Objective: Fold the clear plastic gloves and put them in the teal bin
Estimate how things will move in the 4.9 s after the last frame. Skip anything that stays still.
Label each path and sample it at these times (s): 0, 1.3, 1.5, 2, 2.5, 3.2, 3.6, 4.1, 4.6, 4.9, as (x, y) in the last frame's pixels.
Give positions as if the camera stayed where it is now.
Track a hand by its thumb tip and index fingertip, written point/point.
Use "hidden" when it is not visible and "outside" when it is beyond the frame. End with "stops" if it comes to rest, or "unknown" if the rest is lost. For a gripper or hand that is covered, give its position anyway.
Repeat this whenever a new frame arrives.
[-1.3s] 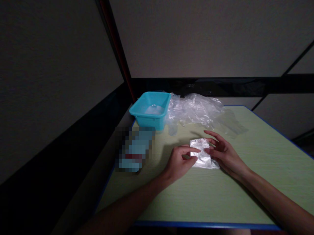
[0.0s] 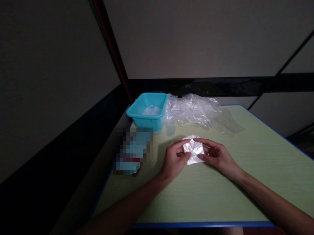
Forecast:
clear plastic glove: (194, 150) (194, 150) (194, 149) (196, 147) (192, 135) (165, 94) (157, 98) (156, 104) (150, 107) (150, 109)
left hand: (192, 154)/(192, 140) (192, 154)/(191, 137) (191, 153)/(187, 134) (186, 154)/(187, 136) (161, 133)/(160, 114) (157, 140)/(156, 121) (157, 143)/(156, 123) (158, 144)/(158, 123) stops
right hand: (198, 156)/(193, 141) (197, 155)/(192, 140) (198, 154)/(194, 140) (200, 151)/(197, 138) (196, 135)/(192, 127) (168, 91)/(164, 86) (160, 95)/(150, 87) (160, 99)/(154, 101) (149, 105)/(149, 105) (147, 106)/(148, 105)

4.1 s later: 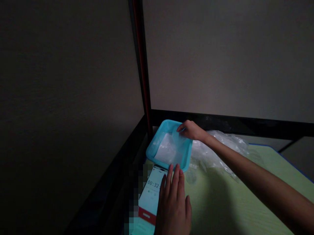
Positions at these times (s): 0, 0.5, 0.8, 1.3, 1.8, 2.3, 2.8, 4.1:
clear plastic glove: (179, 139) (170, 140) (170, 141) (169, 141) (167, 142) (167, 143) (165, 145) (168, 142)
right hand: (183, 134)/(177, 135) (170, 137)/(170, 137) (167, 138)/(167, 136) (169, 138)/(170, 133) (168, 140)/(169, 135) (165, 144)/(167, 138) (167, 147)/(167, 144) (167, 138)/(167, 133)

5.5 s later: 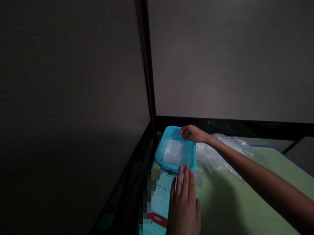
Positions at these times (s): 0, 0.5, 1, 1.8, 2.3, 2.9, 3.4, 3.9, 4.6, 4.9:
clear plastic glove: hidden hidden (244, 164) (243, 176) (265, 212) (248, 229) (253, 226) outside (247, 226) (251, 226)
left hand: (191, 201)/(192, 172) (191, 186)/(193, 163) (225, 216)/(233, 200) (222, 213)/(229, 198) (238, 215)/(233, 210) (241, 206)/(234, 223) (238, 214)/(226, 194) (236, 221)/(243, 229) outside outside
right hand: (183, 138)/(180, 137) (248, 166)/(245, 166) (259, 177)/(253, 170) (251, 187)/(247, 186) (287, 198)/(283, 207) (263, 205)/(251, 189) (261, 180)/(263, 188) (251, 210)/(239, 207) (236, 210)/(226, 186) (243, 205)/(237, 188)

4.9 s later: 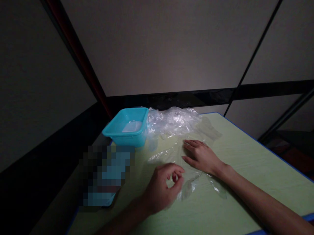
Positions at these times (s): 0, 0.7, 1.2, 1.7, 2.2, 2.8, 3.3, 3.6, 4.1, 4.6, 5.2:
clear plastic glove: (184, 167) (186, 167) (186, 166) (188, 175) (189, 174) (188, 174) (188, 174) (189, 174) stops
left hand: (178, 177)/(183, 176) (159, 172)/(166, 163) (153, 167)/(156, 175) (167, 165)/(171, 155) (169, 171)/(167, 155) unknown
right hand: (184, 156)/(183, 146) (180, 172)/(175, 149) (183, 178)/(173, 158) (179, 171)/(171, 150) (175, 178)/(168, 153) (179, 180)/(171, 152) (180, 175)/(173, 148) (162, 195)/(156, 158) (181, 160)/(178, 142) (184, 157)/(182, 137) (175, 180)/(167, 154)

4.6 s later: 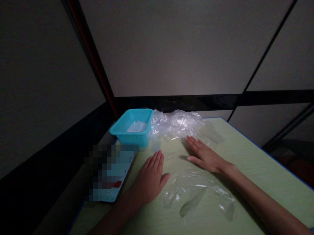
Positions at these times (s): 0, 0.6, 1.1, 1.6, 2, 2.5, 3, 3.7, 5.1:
right hand: (187, 160)/(185, 140) (178, 183)/(170, 156) (189, 165)/(183, 146) (189, 165)/(183, 146) (189, 165)/(184, 146) (189, 165)/(183, 146) (187, 161)/(184, 144) (187, 159)/(187, 143) (187, 158)/(187, 143)

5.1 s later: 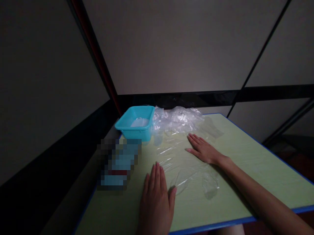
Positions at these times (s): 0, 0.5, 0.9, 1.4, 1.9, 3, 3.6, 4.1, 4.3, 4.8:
left hand: (172, 187)/(163, 169) (174, 187)/(164, 169) (168, 187)/(165, 168) (170, 186)/(163, 170) (169, 187)/(163, 170) (160, 185)/(159, 162) (205, 209)/(217, 194) (205, 204)/(214, 206) (205, 211)/(215, 197) (200, 201)/(211, 203)
right hand: (187, 151)/(187, 137) (188, 147)/(183, 134) (161, 194)/(156, 166) (171, 189)/(166, 160) (196, 160)/(191, 143) (195, 162)/(195, 145) stops

